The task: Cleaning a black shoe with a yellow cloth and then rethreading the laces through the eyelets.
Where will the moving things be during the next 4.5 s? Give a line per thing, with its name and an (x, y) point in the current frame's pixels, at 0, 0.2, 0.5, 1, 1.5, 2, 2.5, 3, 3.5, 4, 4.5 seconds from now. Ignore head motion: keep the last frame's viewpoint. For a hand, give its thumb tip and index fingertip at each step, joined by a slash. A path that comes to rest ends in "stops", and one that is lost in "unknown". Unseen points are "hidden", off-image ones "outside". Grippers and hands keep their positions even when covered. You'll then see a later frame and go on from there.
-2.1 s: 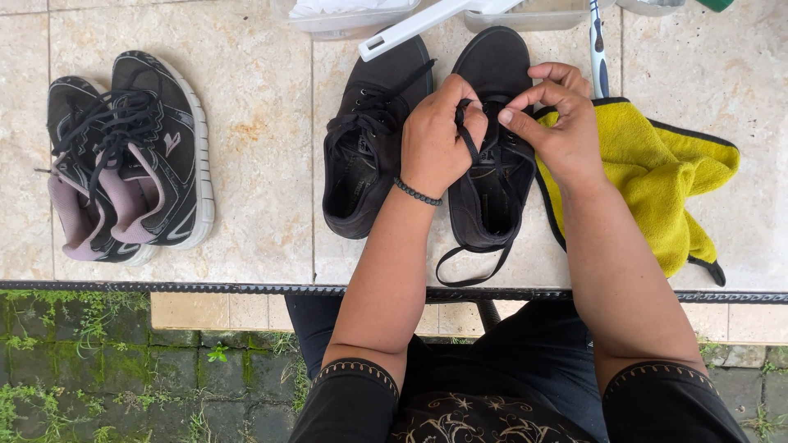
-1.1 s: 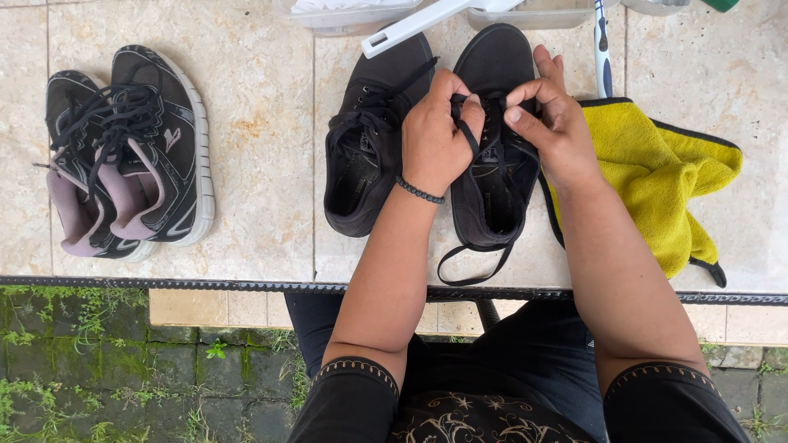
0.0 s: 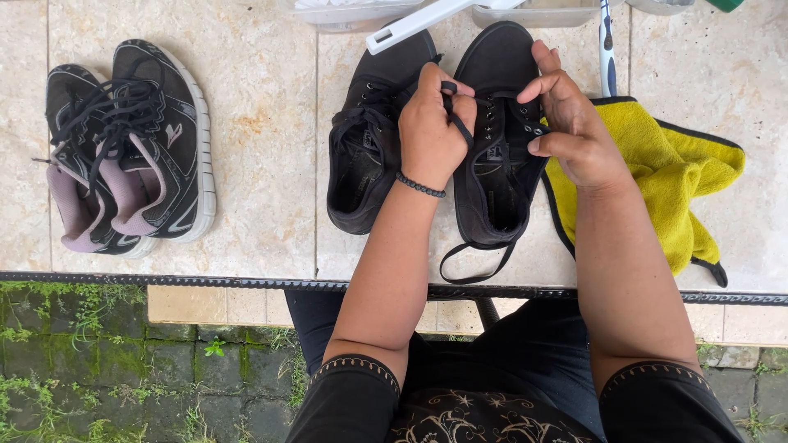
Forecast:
black shoelace: (468, 121) (467, 118) (466, 116) (468, 113) (469, 115) (479, 124) (517, 137) (529, 140) (538, 113) (544, 73) (545, 77)
left hand: (460, 100)/(456, 94) (456, 94)/(454, 85) (451, 88)/(451, 66) (451, 92)/(463, 81) (474, 107)/(475, 86) (447, 129)/(488, 99) (502, 158)/(528, 154) (537, 148)/(539, 145) (534, 96)/(552, 85) (500, 88)/(500, 83) (483, 76)/(501, 43)
right hand: (539, 155)/(529, 107) (539, 152)/(534, 116) (542, 149)/(537, 116) (538, 138)/(535, 113) (538, 138)/(531, 114) (538, 138)/(531, 114) (540, 132)/(535, 107) (543, 127)/(530, 95) (514, 116)/(518, 82) (593, 66)/(570, 60) (605, 58)/(596, 46)

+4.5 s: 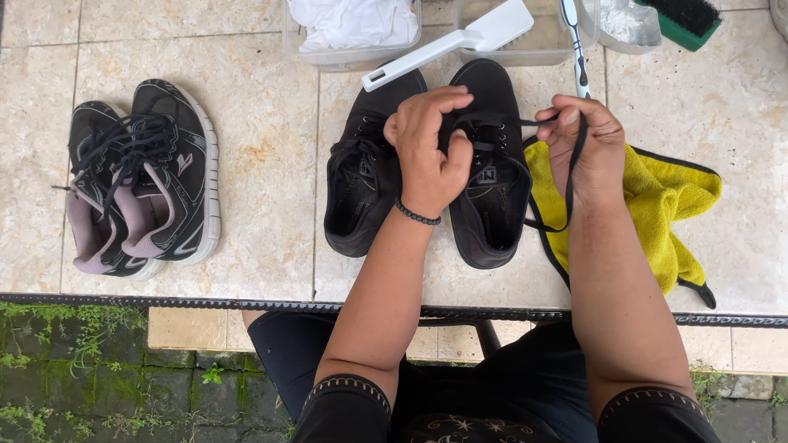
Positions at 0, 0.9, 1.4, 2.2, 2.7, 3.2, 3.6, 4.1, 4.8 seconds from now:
black shoelace: (517, 123) (518, 103) (527, 129) (504, 125) (482, 135) (495, 137) (502, 139) stops
left hand: (462, 121)/(474, 95) (448, 105)/(446, 96) (491, 140)/(502, 115) (484, 126)/(491, 116) (461, 127)/(468, 114) (478, 144)/(483, 126) (489, 147)/(489, 141) stops
right hand: (569, 109)/(561, 99) (602, 102)/(591, 96) (550, 127)/(566, 118) (541, 126)/(535, 128) (497, 175)/(499, 131) (509, 154)/(510, 133) (515, 143)/(513, 138) (520, 142)/(518, 140) (511, 136)/(506, 127)

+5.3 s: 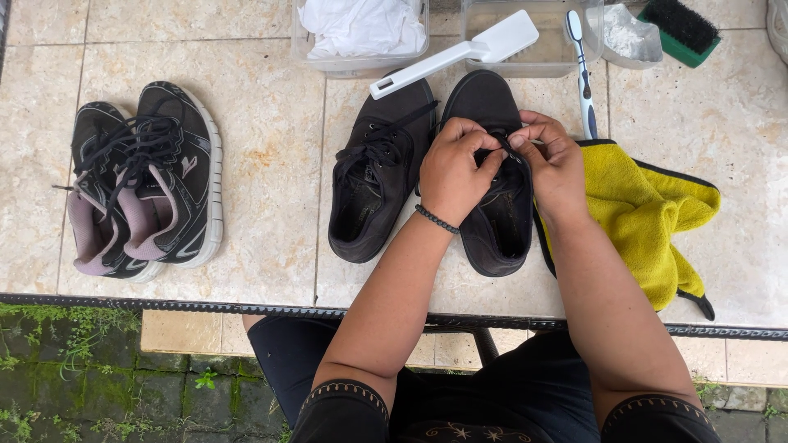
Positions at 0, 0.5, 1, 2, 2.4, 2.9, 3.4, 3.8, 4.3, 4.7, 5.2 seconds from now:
black shoelace: (506, 145) (508, 142) (505, 142) (493, 140) (497, 139) (506, 135) (487, 130) (471, 132) (467, 132) (471, 133) (482, 132)
left hand: (500, 153)/(495, 150) (497, 150)/(493, 149) (494, 150)/(493, 149) (452, 124)/(473, 107) (470, 141)/(480, 131) (500, 141)/(501, 132) (451, 125)/(429, 95) (395, 117)/(372, 100) (395, 121)/(367, 112) (427, 124)/(395, 108) (431, 126)/(400, 110)
right hand: (514, 136)/(512, 138) (530, 128)/(525, 135) (512, 141)/(513, 140) (508, 139)/(517, 127) (512, 137)/(516, 140) (518, 130)/(522, 137) (522, 129)/(527, 135) (537, 123)/(544, 125) (563, 117)/(569, 118) (568, 118)/(575, 107) (532, 137)/(534, 132)

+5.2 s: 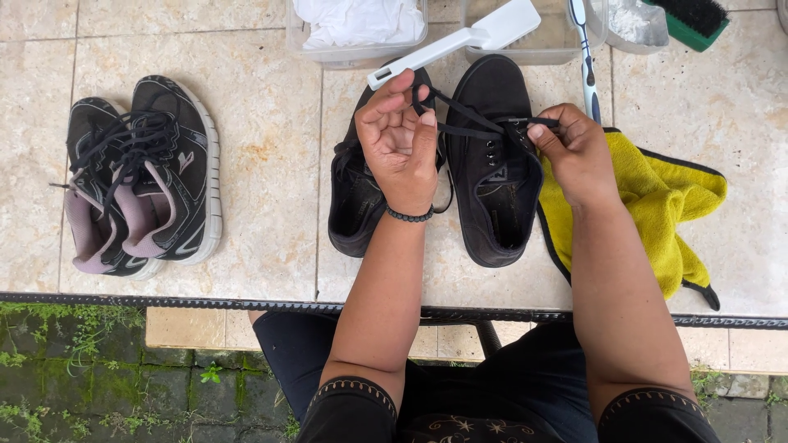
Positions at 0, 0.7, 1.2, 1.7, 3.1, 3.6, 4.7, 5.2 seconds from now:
black shoelace: (483, 126) (494, 124) (494, 118) (497, 121) (503, 123) (514, 124) (521, 120) (523, 118)
left hand: (433, 118)/(401, 102) (449, 111)/(454, 90) (448, 104)/(446, 86) (451, 109)/(435, 80) (473, 114)/(484, 94) (483, 111)/(492, 92) (505, 106)/(503, 87) (497, 117)/(500, 93)
right hand: (533, 131)/(535, 126) (537, 127)/(548, 115) (528, 127)/(536, 119) (537, 119)/(536, 121) (539, 116)/(543, 116) (533, 121)/(538, 113) (550, 109)/(551, 111) (550, 110)/(552, 110)

